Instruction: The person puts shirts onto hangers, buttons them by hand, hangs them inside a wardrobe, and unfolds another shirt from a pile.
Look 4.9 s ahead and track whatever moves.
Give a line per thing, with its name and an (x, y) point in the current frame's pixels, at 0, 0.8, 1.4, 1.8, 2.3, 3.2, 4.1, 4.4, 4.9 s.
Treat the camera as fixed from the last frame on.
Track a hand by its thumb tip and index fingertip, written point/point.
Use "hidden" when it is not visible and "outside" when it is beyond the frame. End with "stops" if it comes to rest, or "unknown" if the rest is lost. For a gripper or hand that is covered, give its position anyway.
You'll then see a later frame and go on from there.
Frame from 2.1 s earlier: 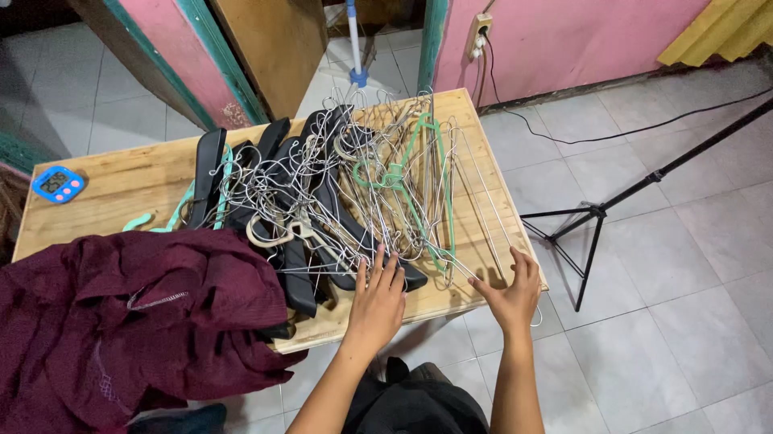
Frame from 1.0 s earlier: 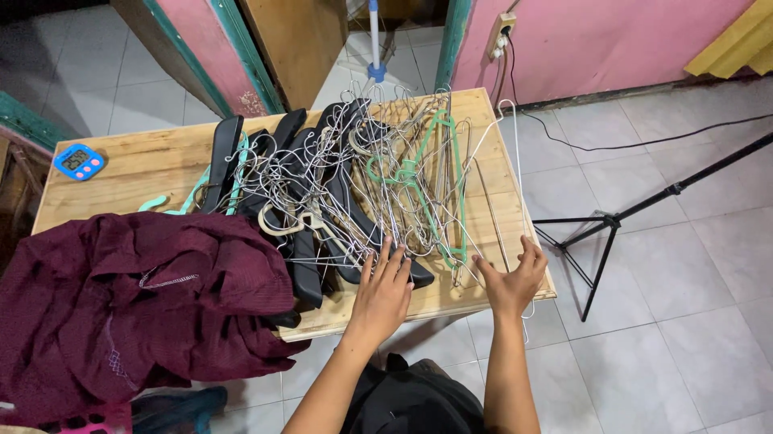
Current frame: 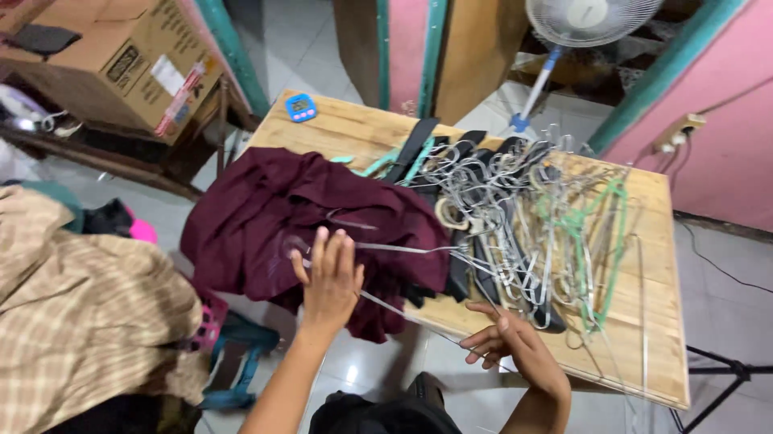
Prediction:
silver wire hanger: (425, 283) (211, 297) (267, 94) (257, 59) (274, 81) (216, 141) (255, 143) (244, 141) (285, 191)
maroon embroidered shirt: (312, 235) (312, 235) (326, 238) (327, 235) (289, 202) (250, 222) (292, 229) (289, 231) (315, 262)
left hand: (360, 265)/(348, 239) (232, 287)/(229, 278) (301, 204)/(293, 192) (298, 154)/(298, 148) (243, 107)/(254, 103) (206, 162)/(225, 146) (237, 152)/(239, 157) (254, 168)/(260, 178) (267, 187)/(278, 187)
right hand: (503, 316)/(474, 309) (335, 271)/(334, 268) (362, 127)/(374, 127) (359, 106)/(372, 102) (360, 119)/(363, 115) (289, 153)/(297, 151) (376, 168)/(386, 164) (358, 201)/(372, 172) (424, 237)/(434, 246)

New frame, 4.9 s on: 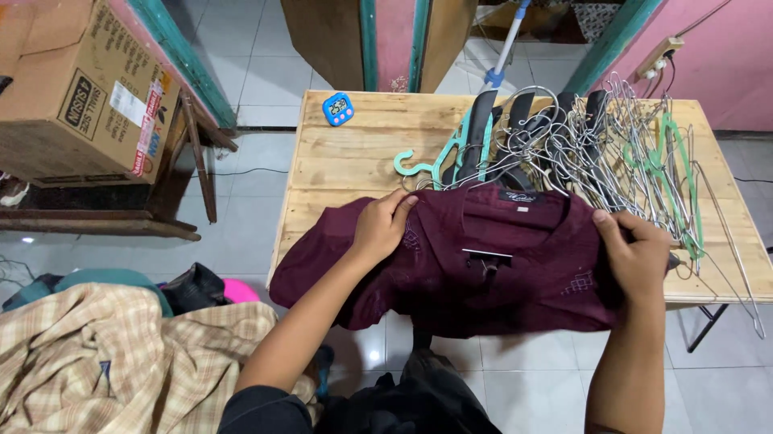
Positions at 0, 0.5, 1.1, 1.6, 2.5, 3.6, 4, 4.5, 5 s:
silver wire hanger: (498, 199) (526, 86) (498, 103) (510, 92) stops
maroon embroidered shirt: (465, 265) (494, 210) (483, 215) (495, 216) (491, 226) (494, 224) (493, 221) (495, 221) (497, 216)
left hand: (415, 198)/(413, 197) (424, 102)/(417, 112) (420, 130)/(413, 140) (469, 171)/(463, 167) (494, 182)/(493, 175) (491, 177)/(492, 170) (491, 178)/(493, 173) (494, 180)/(494, 171) (497, 174)/(500, 165)
right hand: (599, 214)/(603, 222) (604, 107)/(613, 116) (541, 109)/(552, 110) (508, 176)/(517, 168) (505, 184)/(499, 181) (505, 175)/(512, 173) (506, 178)/(506, 171) (514, 177)/(514, 172) (518, 172)/(521, 166)

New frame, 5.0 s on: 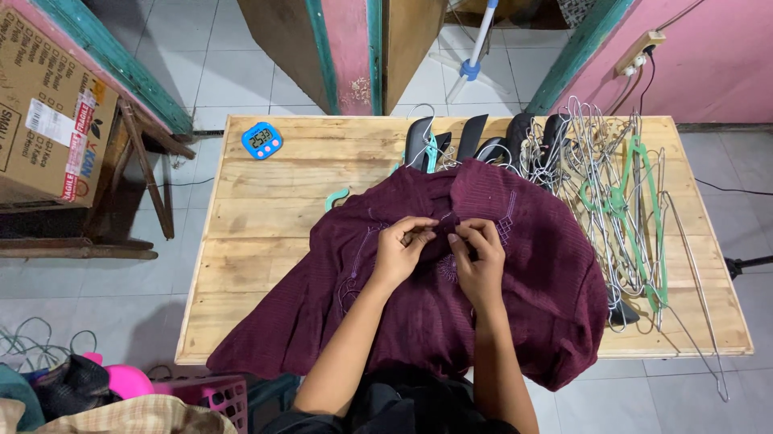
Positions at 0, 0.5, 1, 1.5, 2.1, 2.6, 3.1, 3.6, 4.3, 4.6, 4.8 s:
silver wire hanger: (423, 153) (423, 153) (423, 153) (423, 153) (430, 154) (426, 162) (446, 164) (468, 190) (416, 344) outside outside
maroon embroidered shirt: (429, 287) (429, 288) (431, 289) (427, 288) (438, 285) (437, 281) (431, 288) (440, 292) (402, 366) outside outside
left hand: (431, 232)/(435, 221) (433, 238)/(434, 234) (435, 232)/(434, 229) (431, 234)/(431, 229) (394, 214)/(388, 201) (357, 215)/(352, 206) (338, 211)/(338, 206) (353, 228)/(348, 216) (268, 308)/(262, 309) (239, 407)/(236, 412) outside
right hand: (453, 236)/(455, 229) (457, 237)/(451, 232) (437, 241)/(445, 232) (445, 238)/(445, 230) (542, 208)/(550, 194) (536, 203)/(548, 189) (544, 226)/(551, 207) (578, 250)/(587, 251) (534, 314)/(542, 308) (504, 407)/(522, 389) (494, 408)/(498, 402)

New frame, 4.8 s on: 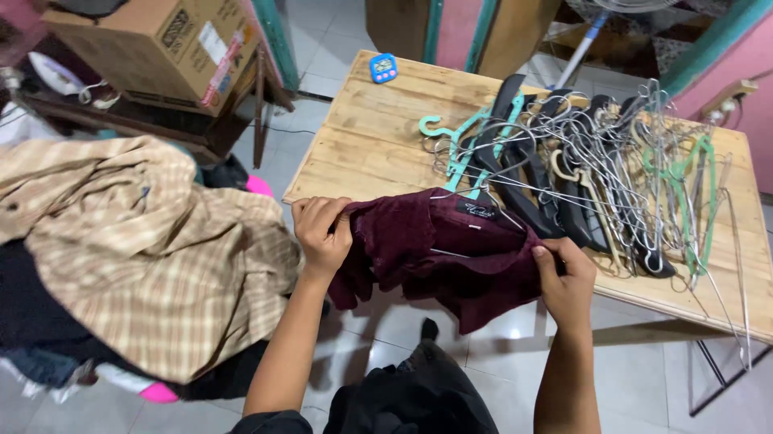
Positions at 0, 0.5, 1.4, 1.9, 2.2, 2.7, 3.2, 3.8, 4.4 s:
silver wire hanger: (477, 211) (407, 220) (438, 282) (375, 351) outside outside outside outside hidden
maroon embroidered shirt: (437, 253) (424, 305) (476, 397) outside outside outside outside outside outside
left hand: (346, 204)/(348, 203) (310, 261)/(305, 236) (412, 345)/(401, 343) outside outside outside outside outside unknown
right hand: (537, 247)/(541, 246) (503, 228)/(512, 222) (457, 286)/(461, 275) (392, 358)/(390, 349) outside outside outside outside outside

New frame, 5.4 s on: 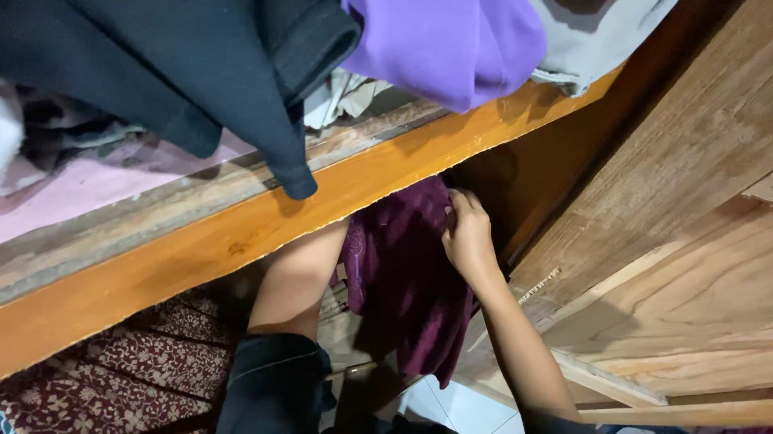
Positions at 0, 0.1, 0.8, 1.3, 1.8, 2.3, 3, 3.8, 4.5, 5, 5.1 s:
maroon embroidered shirt: (405, 265) (412, 258) (398, 240) (406, 243) (405, 208) (395, 261) stops
left hand: (361, 118)/(344, 101) (360, 120)/(342, 103) (351, 105)/(323, 89) (395, 121)/(363, 92) (426, 216)/(420, 173) (421, 191)/(417, 150) (410, 193)/(428, 162) (418, 231)/(419, 186) (513, 410)/(533, 367) outside outside
right hand: (452, 212)/(447, 188) (453, 209)/(454, 176) (432, 218)/(443, 190) (431, 305)/(453, 285) (446, 356)/(444, 337) (450, 282)/(446, 268) (438, 256)/(444, 221) (441, 289)/(449, 264) outside outside outside

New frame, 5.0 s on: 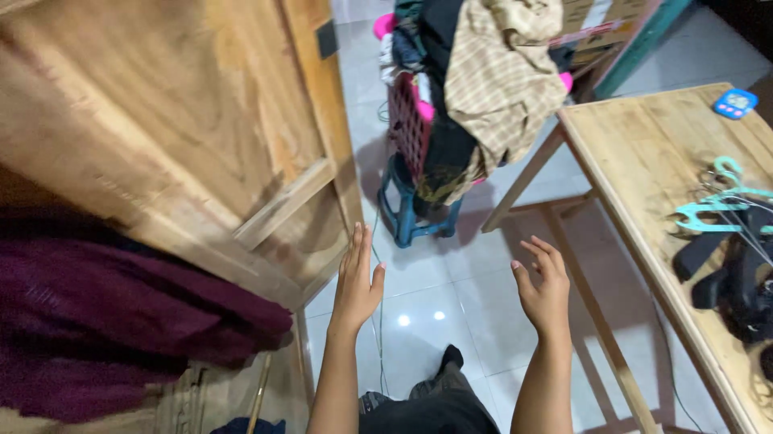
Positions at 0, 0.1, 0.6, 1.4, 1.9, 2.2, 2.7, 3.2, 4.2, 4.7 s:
beige plaid shirt: (504, 78) (504, 78) (504, 78) (504, 78) (504, 78) (504, 78) (479, 49) (475, 72) (641, 84) outside
left hand: (381, 265)/(366, 225) (402, 256)/(391, 218) (496, 215)/(495, 178) (477, 72)/(477, 40) (463, 47)/(464, 15) (480, 42)/(478, 12) (474, 14)/(482, 1) (484, 25)/outside outside outside
right hand: (514, 263)/(522, 243) (535, 256)/(544, 236) (582, 221)/(590, 203) (554, 98)/(559, 83) (519, 64)/(529, 42) (528, 56)/(537, 34) (517, 45)/(538, 6) (532, 20)/(527, 19) outside outside

